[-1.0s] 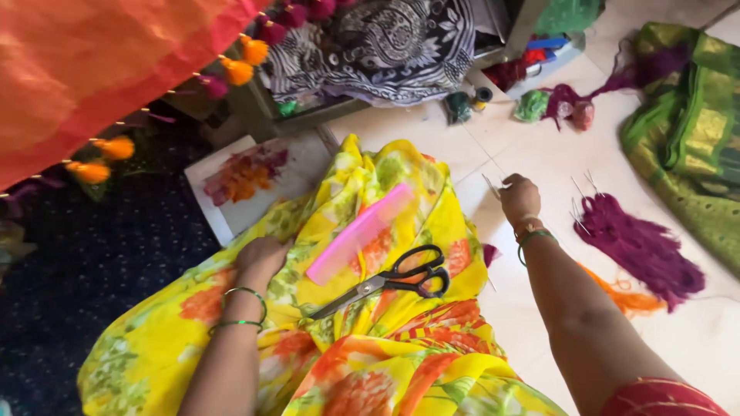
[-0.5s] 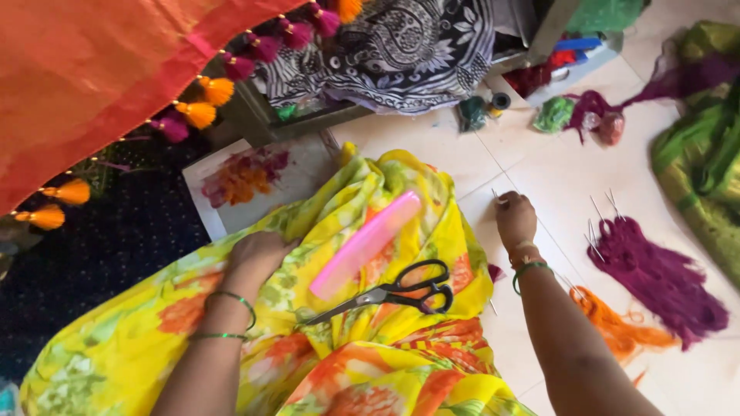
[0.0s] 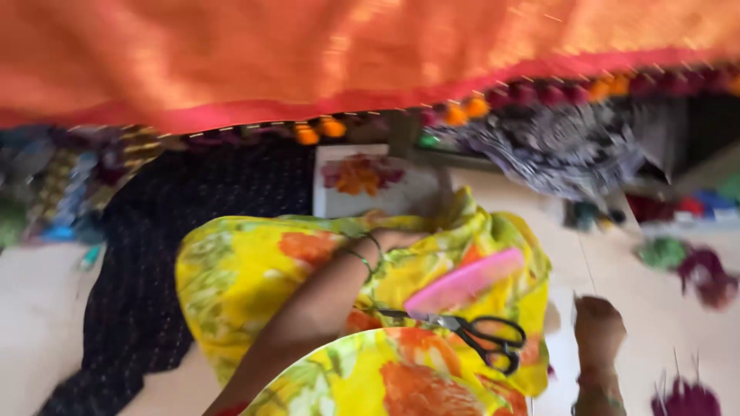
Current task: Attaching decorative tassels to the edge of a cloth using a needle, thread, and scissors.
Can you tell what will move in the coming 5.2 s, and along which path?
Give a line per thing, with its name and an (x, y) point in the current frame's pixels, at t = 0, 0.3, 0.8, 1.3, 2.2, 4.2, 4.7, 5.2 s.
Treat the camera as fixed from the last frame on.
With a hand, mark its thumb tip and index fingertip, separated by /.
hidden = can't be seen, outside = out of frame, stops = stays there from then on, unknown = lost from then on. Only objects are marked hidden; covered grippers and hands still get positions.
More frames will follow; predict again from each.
black-handled scissors: (453, 325) (453, 325) (436, 333) (505, 330) (463, 227) hidden hidden (421, 338)
loose sewing needle: (566, 306) (560, 308) (549, 313) stops
left hand: (410, 222)/(414, 220) (367, 227)/(371, 225) (297, 147)/(305, 143) (275, 150)/(303, 158) (277, 179)/(293, 174) unknown
right hand: (577, 297)/(580, 297) (524, 264)/(526, 259) (468, 366)/(454, 340) (524, 383)/(527, 375) (472, 283)/(490, 260) unknown

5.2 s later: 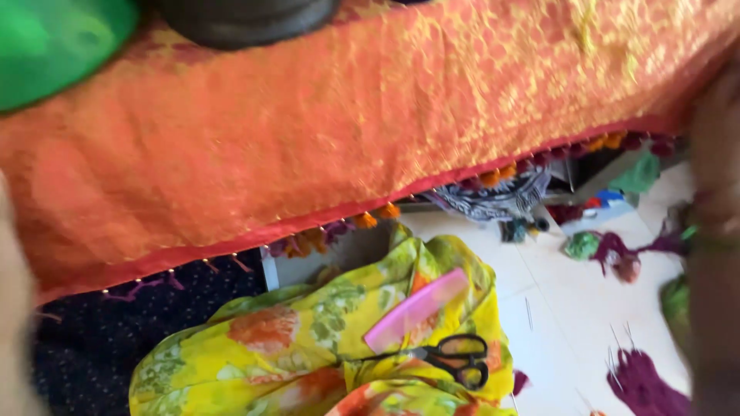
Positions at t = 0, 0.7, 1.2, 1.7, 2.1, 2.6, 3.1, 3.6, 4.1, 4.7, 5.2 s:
pink comb: (416, 309) (416, 309) (416, 309) (416, 309) (419, 325) (432, 314) (424, 340) (540, 324) (518, 307) (445, 340) (445, 340)
small magenta tassel on a needle: (519, 381) (519, 381) (526, 364) (462, 328) (440, 340) (451, 325) (391, 297) (476, 302) (466, 311) (458, 308) (454, 266)
left hand: (59, 253)/(48, 241) outside/(462, 415) outside/(449, 379) (443, 360)/(442, 343) (381, 364)/(373, 360) (411, 359)/(416, 351) (394, 282)/(392, 282) (476, 316)/(473, 312) (455, 325)/(459, 322) (460, 321)/(456, 310) (450, 286)/(457, 283)
right hand: (682, 125)/(725, 82) (619, 395)/(626, 390) (526, 389)/(525, 394) (491, 350)/(487, 338) (474, 352)/(473, 348) (448, 347)/(445, 336) (440, 359)/(436, 324) (562, 367)/(556, 348) (532, 333)/(540, 333) (473, 316)/(468, 306) (486, 232)/(479, 236)

